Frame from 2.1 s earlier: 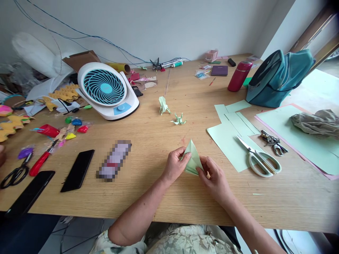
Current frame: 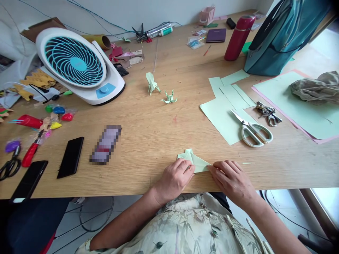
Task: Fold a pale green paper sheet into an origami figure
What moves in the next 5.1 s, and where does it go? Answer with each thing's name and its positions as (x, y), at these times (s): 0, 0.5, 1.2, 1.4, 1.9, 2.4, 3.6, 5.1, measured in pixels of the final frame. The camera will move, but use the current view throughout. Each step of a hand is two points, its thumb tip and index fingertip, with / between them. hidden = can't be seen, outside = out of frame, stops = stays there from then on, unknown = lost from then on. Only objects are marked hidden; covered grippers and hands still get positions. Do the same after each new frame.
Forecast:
partly folded pale green origami paper: (195, 162) (194, 159) (197, 159) (199, 160) (201, 160) (201, 160) (197, 151) (190, 153)
left hand: (193, 173)/(194, 170) (193, 168)/(193, 170) (192, 164)/(196, 161) (192, 164)/(202, 155) (196, 165)/(194, 162) (196, 164)/(194, 163) (190, 159)/(201, 152) (188, 160)/(206, 152)
right hand: (215, 172)/(208, 171) (208, 169)/(204, 170) (210, 161)/(209, 163) (212, 161)/(209, 163) (215, 163)/(216, 167) (210, 157)/(209, 155) (208, 150)/(203, 146) (207, 151)/(203, 150)

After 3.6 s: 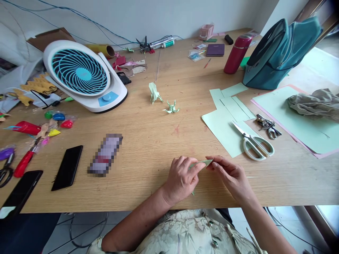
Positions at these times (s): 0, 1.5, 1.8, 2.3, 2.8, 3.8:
partly folded pale green origami paper: (200, 164) (193, 166) (193, 166) (202, 167) (179, 167) (178, 166)
left hand: (194, 171)/(204, 165) (191, 172)/(210, 165) (192, 173)/(208, 166) (200, 173)/(202, 171) (205, 168)/(209, 169) (203, 167)/(207, 169)
right hand: (212, 164)/(206, 159) (211, 165)/(207, 163) (211, 164)/(207, 164) (211, 165)/(208, 167) (210, 168)/(208, 167) (209, 166)/(207, 169)

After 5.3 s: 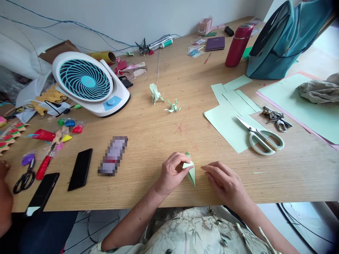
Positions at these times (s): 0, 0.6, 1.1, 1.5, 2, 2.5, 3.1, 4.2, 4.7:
partly folded pale green origami paper: (190, 169) (188, 169) (187, 170) (186, 169) (188, 170) (186, 167) (195, 174) (200, 187) (206, 171)
left hand: (192, 165)/(191, 165) (190, 169)/(187, 162) (191, 170)/(191, 169) (188, 169)/(191, 168) (189, 171)/(189, 164) (187, 164)/(188, 163) (192, 170)/(199, 168) (202, 186)/(207, 174) (205, 174)/(209, 169)
right hand: (209, 174)/(201, 169) (203, 180)/(193, 170) (202, 178)/(193, 171) (203, 177)/(197, 176) (204, 177)/(196, 174) (203, 175)/(197, 169) (199, 171)/(191, 172) (207, 176)/(202, 177) (213, 179)/(209, 176)

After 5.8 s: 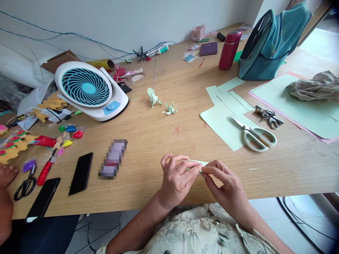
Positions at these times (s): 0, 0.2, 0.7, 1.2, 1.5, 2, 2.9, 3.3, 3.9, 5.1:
partly folded pale green origami paper: (200, 166) (202, 168) (200, 169) (200, 167) (201, 169) (203, 171) (205, 169) (205, 171) (206, 171) (209, 171)
left hand: (197, 169)/(203, 167) (199, 168)/(204, 167) (192, 166)/(198, 163) (190, 164)/(195, 161) (192, 167)/(195, 166) (195, 169)/(195, 171) (200, 169)/(200, 171) (201, 168)/(199, 172) (206, 172)/(205, 169) (205, 172)/(206, 169)
right hand: (205, 175)/(200, 175) (206, 173)/(204, 174) (204, 173)/(202, 167) (208, 171)/(207, 161) (209, 172)/(208, 168) (212, 171)/(212, 171) (212, 172)/(210, 172) (213, 171)/(211, 168) (219, 168)/(217, 171) (230, 173)/(226, 173)

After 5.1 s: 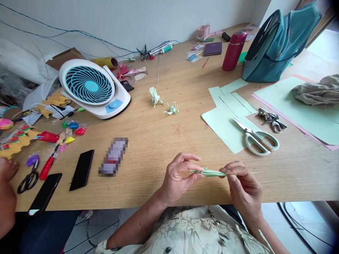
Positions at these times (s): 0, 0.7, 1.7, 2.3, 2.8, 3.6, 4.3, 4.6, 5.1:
partly folded pale green origami paper: (209, 173) (209, 173) (204, 174) (201, 175) (199, 173) (201, 175) (200, 177) (201, 172) (203, 168)
left hand: (204, 174)/(205, 171) (204, 172)/(204, 175) (204, 171)/(204, 175) (200, 169)/(199, 172) (208, 172)/(206, 174) (206, 172)/(202, 174) (206, 174)/(203, 177) (206, 168)/(203, 170) (202, 164)/(201, 161)
right hand: (229, 176)/(226, 176) (221, 177)/(218, 176) (212, 175)/(212, 177) (217, 177)/(216, 179) (212, 177)/(211, 179) (214, 176)/(216, 180) (211, 178)/(211, 181) (212, 175)/(213, 179) (215, 170)/(219, 177)

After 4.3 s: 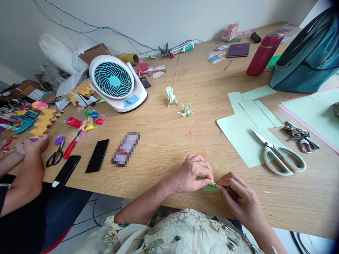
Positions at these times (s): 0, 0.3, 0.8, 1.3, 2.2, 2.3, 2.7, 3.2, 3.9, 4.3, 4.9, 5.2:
partly folded pale green origami paper: (208, 185) (210, 180) (213, 176) (212, 177) (214, 179) (212, 175) (212, 173) (210, 173) stops
left hand: (216, 183)/(212, 186) (216, 177)/(212, 178) (212, 172)/(211, 168) (212, 170)/(212, 173) (220, 169)/(216, 172) (217, 165)/(215, 169) (217, 164)/(211, 166) (216, 165)/(211, 166) (214, 161)/(215, 162) (206, 180)/(211, 170) (208, 174)/(211, 167) (209, 178)/(207, 170)
right hand: (220, 188)/(219, 192) (222, 186)/(222, 190) (226, 181)/(229, 189) (223, 183)/(224, 189) (219, 180)/(225, 191) (219, 180)/(225, 192) (220, 180)/(230, 193) (223, 186)/(234, 199) (217, 182)/(208, 175) (219, 185)/(210, 175) (218, 188)/(211, 174) (217, 191)/(211, 175)

